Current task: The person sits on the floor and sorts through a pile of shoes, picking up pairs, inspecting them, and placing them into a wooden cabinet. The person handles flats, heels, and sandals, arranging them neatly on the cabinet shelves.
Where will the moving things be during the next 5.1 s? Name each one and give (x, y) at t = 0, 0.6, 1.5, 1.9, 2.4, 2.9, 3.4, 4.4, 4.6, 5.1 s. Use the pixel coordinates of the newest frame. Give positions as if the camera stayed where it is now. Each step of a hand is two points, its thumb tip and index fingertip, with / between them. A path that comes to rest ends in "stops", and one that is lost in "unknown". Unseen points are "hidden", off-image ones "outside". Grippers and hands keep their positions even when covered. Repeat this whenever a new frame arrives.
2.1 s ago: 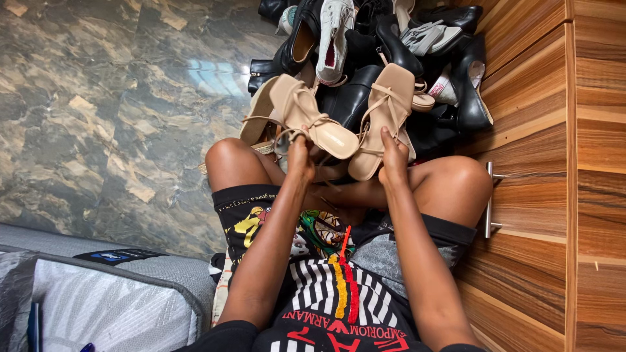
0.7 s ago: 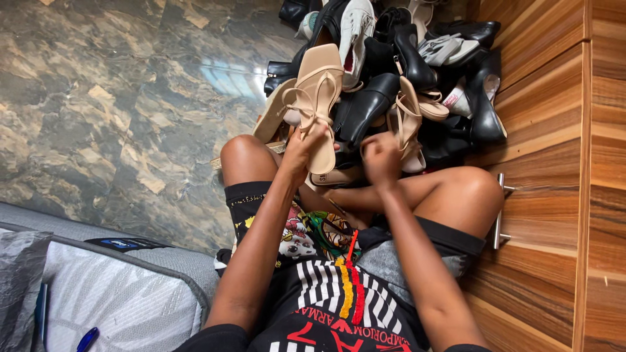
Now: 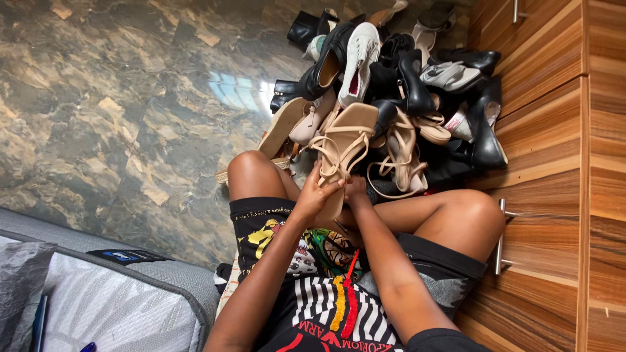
beige strappy heeled sandal: (342, 156) (361, 179) (376, 186) (381, 193) (373, 184) (375, 182) (375, 179) (374, 154) (362, 143) (378, 148)
black cloth: hidden (453, 167) (410, 183) (427, 188) (390, 210) (387, 219) (387, 212) (360, 220) (372, 237) (383, 200)
left hand: (342, 182)/(333, 159) (359, 205)/(351, 179) (376, 208)/(373, 186) (375, 215)/(373, 190) (355, 183)/(370, 194) (357, 176)/(367, 176) (348, 169)/(373, 191) (342, 159)/(350, 156) (356, 169)/(351, 148) (368, 189)/(359, 151)
right hand: (333, 187)/(338, 176) (500, 160)/(491, 153) (400, 172)/(401, 156) (443, 146)/(445, 132) (383, 189)/(389, 176) (387, 196)/(378, 172) (392, 196)/(386, 177) (357, 210)/(355, 185) (360, 233)/(352, 213) (365, 185)/(380, 166)

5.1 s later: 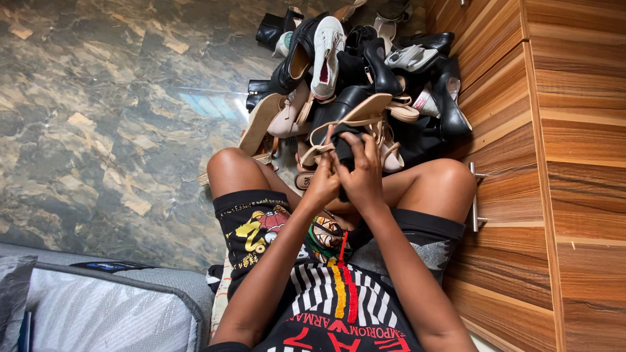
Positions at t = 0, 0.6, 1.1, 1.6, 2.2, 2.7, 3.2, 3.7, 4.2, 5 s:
beige strappy heeled sandal: (344, 125) (337, 173) (336, 179) (336, 171) (334, 162) (334, 184) (353, 168) (347, 187) (342, 190) (340, 192)
black cloth: (345, 156) (343, 192) (352, 185) (353, 195) (344, 193) (349, 195) stops
left hand: (341, 165)/(328, 131) (340, 159)/(345, 153) (330, 149)/(336, 154) (327, 148)/(337, 144) (344, 151)/(346, 135) (343, 166)/(345, 148) (332, 157)/(343, 157) (354, 155)/(359, 160) (347, 159)/(353, 161) (355, 170)/(356, 164)
right hand: (334, 156)/(345, 136) (350, 165)/(349, 159) (370, 159)/(365, 164) (364, 167)/(374, 170) (336, 186)/(348, 175) (346, 170)/(341, 168) (375, 160)/(370, 152) (366, 166)/(358, 157) (367, 158)/(364, 160) (366, 159)/(361, 153)

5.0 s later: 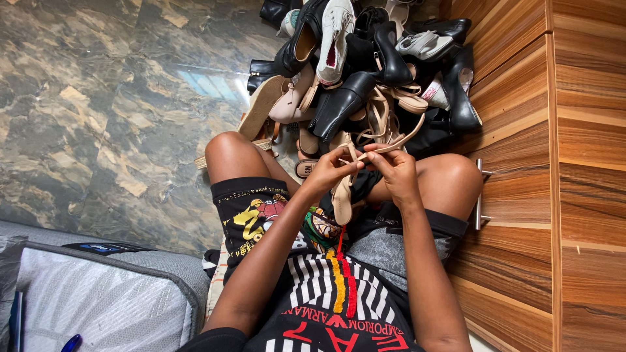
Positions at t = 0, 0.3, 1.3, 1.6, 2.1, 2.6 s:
left hand: (359, 164)/(361, 157) (352, 158)/(360, 154) (355, 157)/(356, 152) (347, 159)/(347, 153) (342, 156)/(341, 150) (335, 161)/(337, 157)
right hand: (371, 153)/(367, 146) (370, 153)/(366, 146) (367, 157)/(361, 151) (361, 154)/(354, 149) stops

